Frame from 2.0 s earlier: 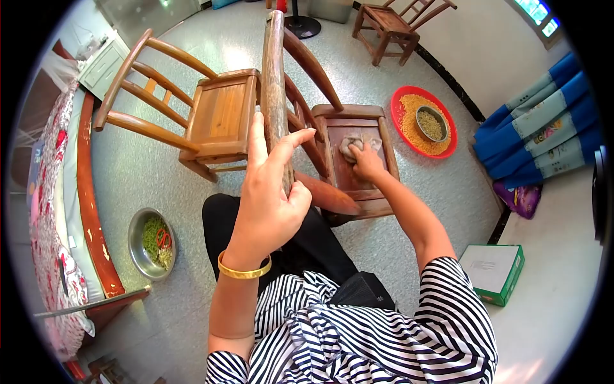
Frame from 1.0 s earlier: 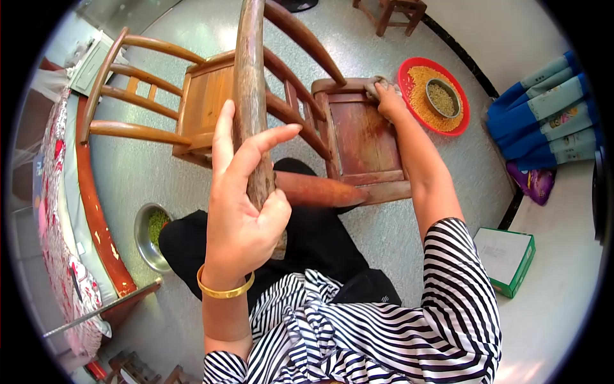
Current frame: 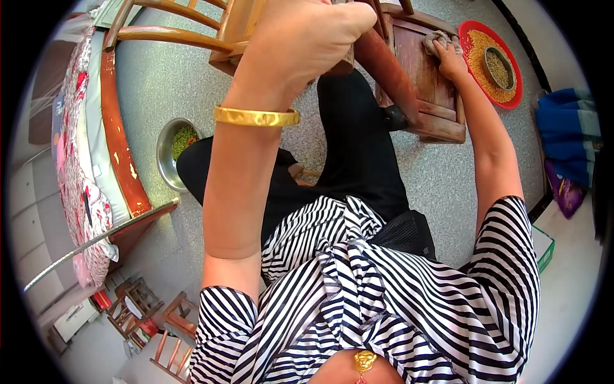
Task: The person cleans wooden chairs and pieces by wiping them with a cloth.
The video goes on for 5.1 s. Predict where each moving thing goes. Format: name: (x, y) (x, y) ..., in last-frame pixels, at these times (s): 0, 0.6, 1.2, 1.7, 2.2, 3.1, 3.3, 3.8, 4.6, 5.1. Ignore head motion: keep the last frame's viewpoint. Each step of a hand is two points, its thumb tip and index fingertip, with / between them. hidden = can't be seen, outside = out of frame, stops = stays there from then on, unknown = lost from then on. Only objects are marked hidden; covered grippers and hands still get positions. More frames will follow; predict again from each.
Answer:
grey-brown cleaning cloth: (437, 42) (432, 43) (430, 48) (427, 70) (413, 79) (468, 63) (471, 39) (461, 46) (452, 107) (449, 146)
dark reddish worn wooden chair: (398, 62) (410, 71) (408, 70) (402, 50) (399, 35) (421, 8) (426, 3) outside (417, 15) (418, 48)
left hand: (362, 13)/outside outside outside outside outside outside outside outside (337, 10)/outside (349, 69)/outside
right hand: (444, 60)/(433, 39) (442, 59)/(428, 37) (438, 63)/(425, 42) (433, 92)/(422, 66) (413, 105)/(399, 88) (472, 77)/(469, 56) (472, 51)/(472, 35) (454, 64)/(457, 44) (447, 134)/(449, 106) (443, 158)/(444, 136)

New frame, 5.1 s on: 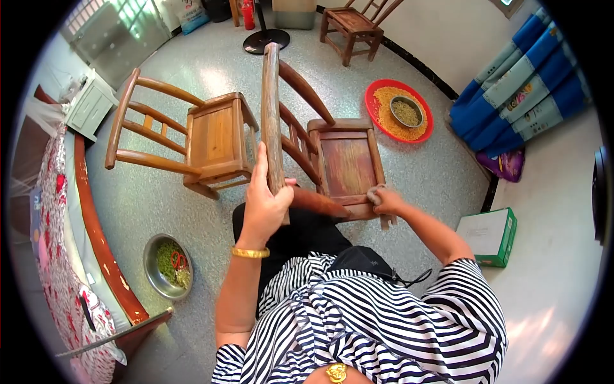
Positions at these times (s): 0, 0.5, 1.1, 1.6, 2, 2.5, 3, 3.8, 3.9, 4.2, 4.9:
grey-brown cleaning cloth: (378, 199) (372, 134) (354, 121) (349, 131) (333, 149) (293, 71) (329, 110) (338, 137) (336, 144) (327, 141) (319, 132)
dark reddish worn wooden chair: (319, 160) (315, 135) (315, 129) (316, 135) (313, 146) (311, 146) (303, 136) (308, 136) (308, 138) (308, 140) (307, 133)
left hand: (287, 187)/(263, 146) (290, 196)/(263, 149) (292, 196)/(263, 150) (292, 194)/(264, 147) (293, 190)/(263, 148) (301, 197)/(275, 155) (300, 197)/(284, 155) (298, 196)/(292, 160) (298, 196)/(292, 161) (299, 195)/(294, 163) (300, 195)/(296, 164)
right hand: (377, 210)/(372, 193) (373, 132)/(380, 123) (352, 136)/(348, 121) (346, 154)/(341, 134) (340, 158)/(335, 141) (295, 46)/(286, 51) (320, 87)/(317, 95) (337, 135)/(339, 133) (334, 146)/(338, 141) (330, 153)/(330, 143) (326, 141)/(326, 137)

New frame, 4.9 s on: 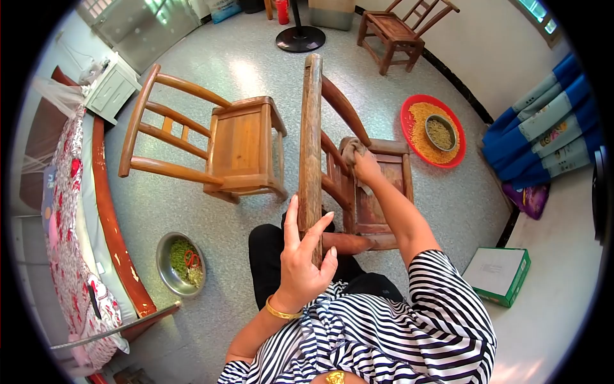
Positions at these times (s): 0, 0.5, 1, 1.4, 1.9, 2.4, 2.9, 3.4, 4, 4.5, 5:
grey-brown cleaning cloth: (351, 152) (368, 180) (296, 170) (303, 68) (326, 66) (359, 120) (370, 151) (371, 153) (347, 157) (334, 142) (349, 169)
dark reddish worn wooden chair: (345, 180) (345, 195) (352, 200) (347, 199) (343, 195) (343, 187) (348, 179) (348, 188) (350, 204) (347, 196) (344, 191)
left hand: (329, 248)/(329, 216) (328, 243)/(313, 204) (328, 243)/(299, 200) (328, 245)/(300, 204) (327, 243)/(296, 200) (327, 248)/(297, 202) (325, 248)/(294, 201) stops
right hand: (357, 162)/(357, 157) (375, 183)/(372, 172) (303, 205)/(297, 183) (294, 86)/(297, 74) (318, 45)/(317, 57) (352, 98)/(347, 104) (371, 140)/(371, 136) (367, 167)/(370, 160) (355, 156)/(342, 129) (339, 147)/(334, 123) (350, 169)/(343, 154)

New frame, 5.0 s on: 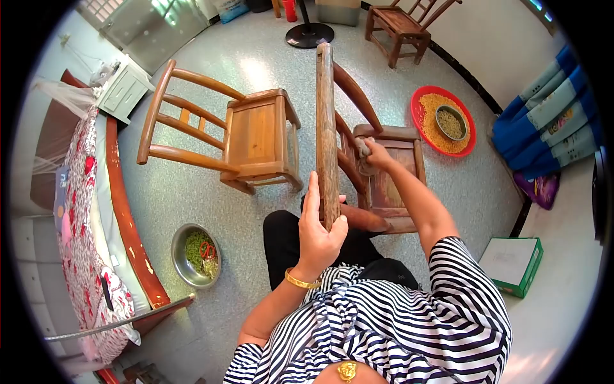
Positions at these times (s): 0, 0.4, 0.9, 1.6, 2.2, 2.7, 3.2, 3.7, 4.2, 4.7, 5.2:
grey-brown cleaning cloth: (363, 156) (368, 166) (366, 140) (372, 184) (346, 150) (359, 172) (370, 187) (347, 112) (351, 131) (368, 149) (375, 190)
dark reddish worn wooden chair: (360, 165) (358, 165) (361, 157) (369, 169) (371, 173) (370, 166) (370, 166) (373, 165) (371, 162) (370, 161) (368, 166)
right hand: (364, 156)/(357, 142) (371, 177)/(367, 163) (368, 155)/(364, 134) (376, 202)/(369, 183) (358, 180)/(348, 149) (361, 192)/(348, 188) (375, 206)/(364, 198) (352, 127)/(345, 99) (354, 130)/(345, 122) (366, 160)/(366, 155) (382, 203)/(378, 198)

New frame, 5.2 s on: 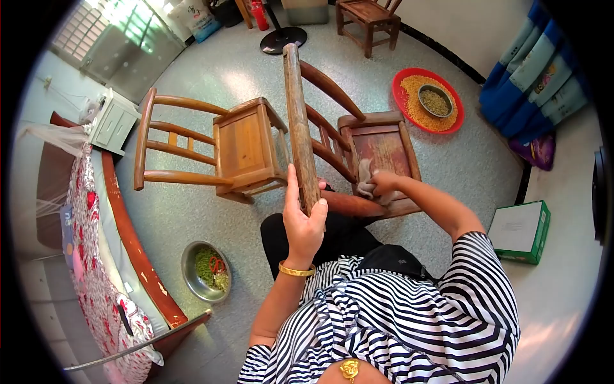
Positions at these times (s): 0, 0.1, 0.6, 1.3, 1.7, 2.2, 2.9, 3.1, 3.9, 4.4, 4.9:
grey-brown cleaning cloth: (367, 180) (373, 183) (342, 133) (353, 143) (323, 128) (353, 142) (293, 133) (287, 90) (280, 77) (270, 129) (298, 217)
dark reddish worn wooden chair: (343, 156) (343, 157) (343, 156) (342, 161) (343, 159) (339, 168) (340, 174) (334, 174) (329, 167) (333, 173) (341, 172)
left hand: (322, 200)/(292, 165) (322, 201)/(294, 166) (321, 201)/(292, 165) (323, 201)/(294, 166) (323, 201)/(294, 166) (312, 192)/(299, 165) (304, 202)/(308, 177) (311, 213)/(308, 179) (343, 224)/(300, 179) (342, 222)/(304, 180) (348, 215)/(327, 190)
right hand: (376, 191)/(371, 187) (374, 184)/(366, 179) (343, 154)/(333, 146) (358, 140)/(342, 134) (332, 142)/(320, 128) (360, 140)/(343, 131) (298, 143)/(296, 122) (288, 94)/(288, 78) (274, 82)/(277, 73) (279, 134)/(283, 120) (313, 228)/(294, 205)

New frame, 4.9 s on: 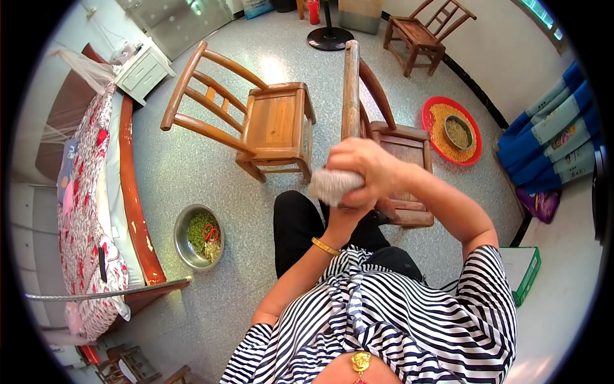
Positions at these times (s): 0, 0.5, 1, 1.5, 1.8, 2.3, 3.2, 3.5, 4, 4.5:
grey-brown cleaning cloth: (335, 185) (348, 149) (399, 132) (351, 132) (348, 77) (342, 29) (366, 65) (380, 88) (393, 124) (382, 143)
dark reddish worn wooden chair: (378, 158) (382, 155) (388, 151) (392, 147) (393, 143) (387, 135) (387, 126) (390, 122) (392, 119) (395, 124)
left hand: (372, 202)/(357, 175) (354, 201)/(349, 183) (320, 165)/(318, 147) (334, 156)/(342, 144) (362, 171)/(340, 143) stops
right hand: (346, 199)/(335, 173) (357, 163)/(352, 135) (399, 139)/(389, 112) (343, 153)/(346, 127) (345, 88)/(348, 71) (338, 36)/(345, 32) (360, 59)/(359, 60) (371, 83)/(375, 84) (394, 113)/(400, 111) (396, 153)/(396, 148)

